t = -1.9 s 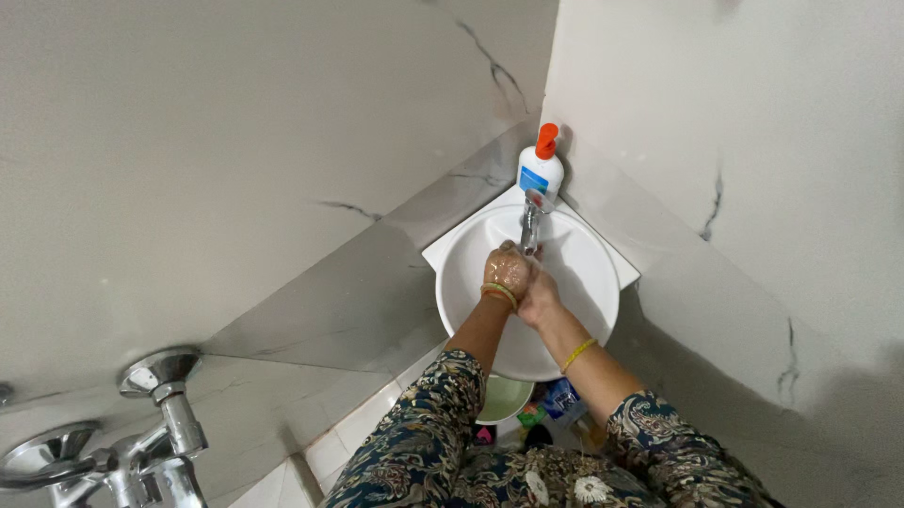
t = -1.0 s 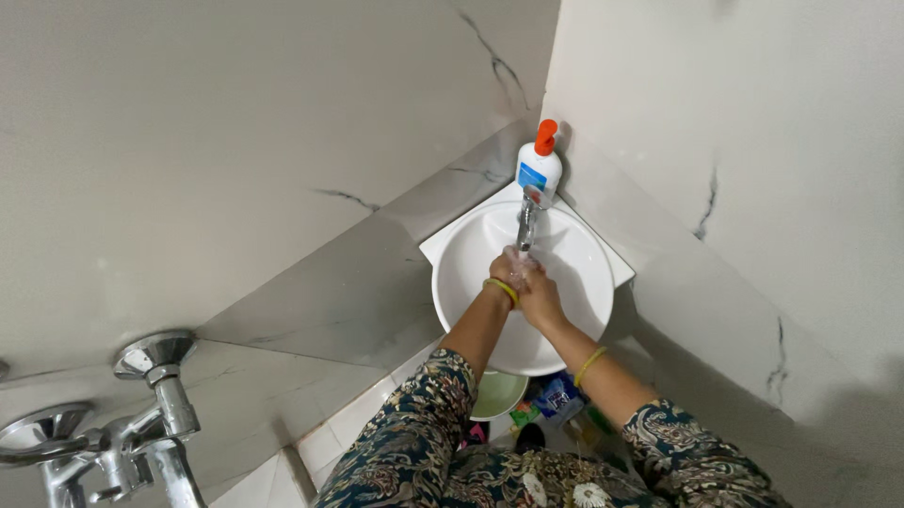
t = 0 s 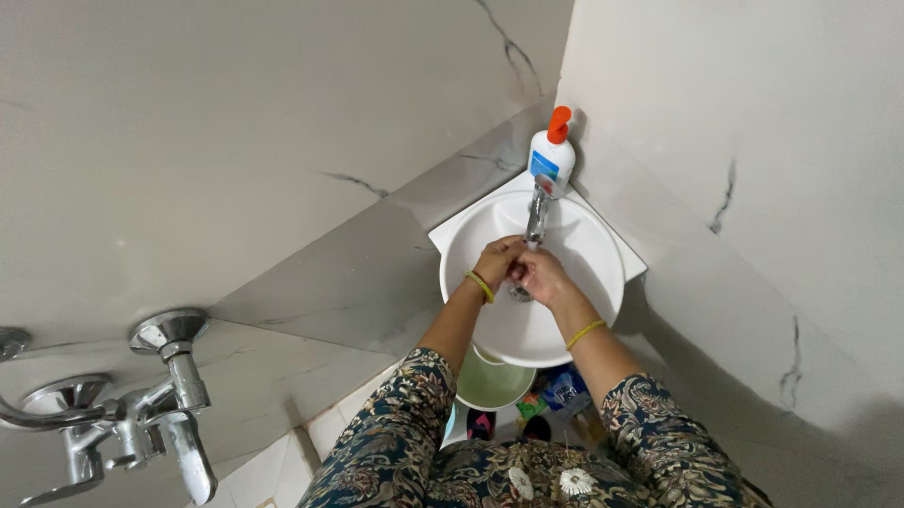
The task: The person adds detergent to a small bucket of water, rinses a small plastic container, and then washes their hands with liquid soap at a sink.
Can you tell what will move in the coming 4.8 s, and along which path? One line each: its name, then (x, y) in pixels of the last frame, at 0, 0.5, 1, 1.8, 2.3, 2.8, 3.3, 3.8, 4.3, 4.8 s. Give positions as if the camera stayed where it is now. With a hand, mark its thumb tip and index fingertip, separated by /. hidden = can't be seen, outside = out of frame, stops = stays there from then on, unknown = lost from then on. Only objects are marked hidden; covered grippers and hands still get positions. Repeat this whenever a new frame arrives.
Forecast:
left hand: (526, 242)/(530, 245) (497, 247)/(496, 250) (507, 256)/(498, 254) (548, 234)/(558, 247) (559, 234)/(557, 250) (507, 233)/(507, 232) (517, 246)/(522, 255) (548, 235)/(552, 254) (496, 251)/(497, 250) (491, 266)/(486, 256)
right hand: (519, 254)/(516, 254) (518, 248)/(518, 250) (518, 240)/(529, 260) (593, 224)/(565, 235) (590, 232)/(570, 245) (509, 241)/(509, 247) (536, 240)/(535, 260) (553, 256)/(546, 255) (515, 251)/(513, 255) (545, 209)/(561, 192)

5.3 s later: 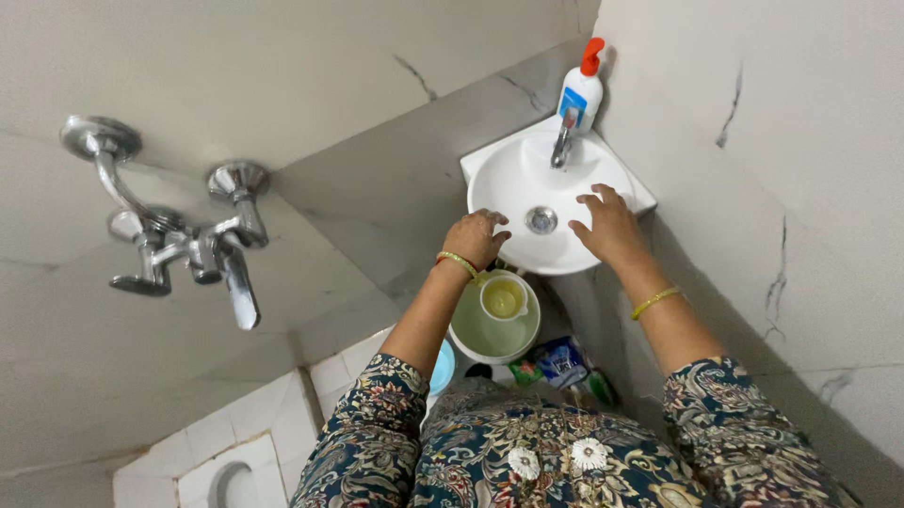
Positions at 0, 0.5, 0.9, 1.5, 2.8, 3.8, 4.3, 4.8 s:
small yellow-handled scissors: hidden (512, 394) (512, 394) hidden (509, 396) (544, 364) (554, 245) (530, 214)
left hand: (506, 235)/(503, 225) (499, 323)/(492, 306) (487, 354)/(483, 335) (536, 381)/(532, 367) (512, 361)/(515, 347) (515, 360)/(514, 346) (548, 226)/(554, 220) (536, 191)/(536, 193)
right hand: (575, 226)/(583, 199) (592, 294)/(596, 249) (571, 315)/(605, 240) (580, 316)/(609, 244) (515, 394)/(511, 389) (540, 371)/(547, 356) (561, 262)/(565, 255) (560, 155)/(573, 158)

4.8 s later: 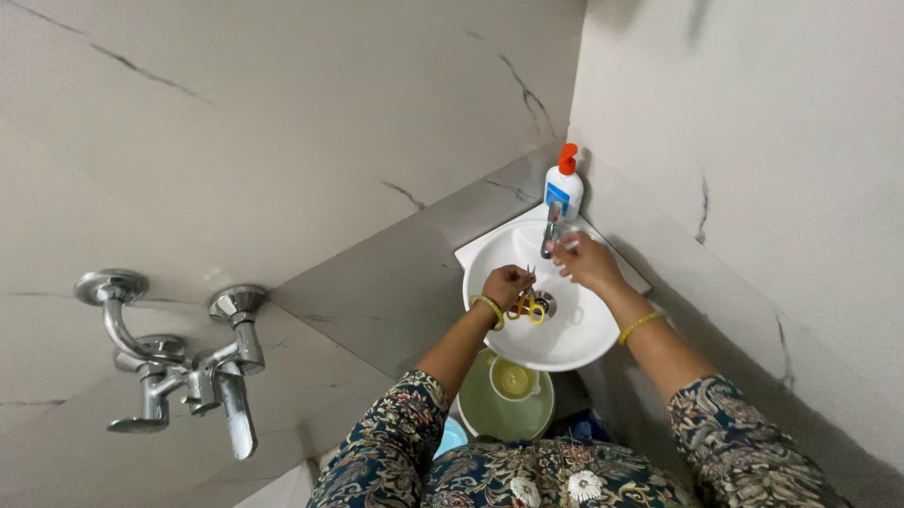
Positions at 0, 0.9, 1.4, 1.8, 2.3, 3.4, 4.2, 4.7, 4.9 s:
small yellow-handled scissors: (528, 299) (530, 326) (529, 327) (536, 316) hidden (527, 318) (541, 309) stops
left hand: (531, 279)/(531, 279) (546, 295)/(550, 288) (543, 304)/(551, 291) (547, 275)/(552, 275) (563, 277)/(560, 282) (534, 284)/(541, 283) (556, 279)/(561, 278) (538, 275)/(539, 281) (532, 259)/(527, 278)
right hand: (548, 250)/(561, 250) (540, 270)/(538, 279) (527, 274)/(536, 276) (547, 264)/(537, 267) (556, 262)/(560, 281) (529, 269)/(537, 278) (578, 225)/(587, 202) (553, 245)/(559, 226) (560, 261)/(562, 255)

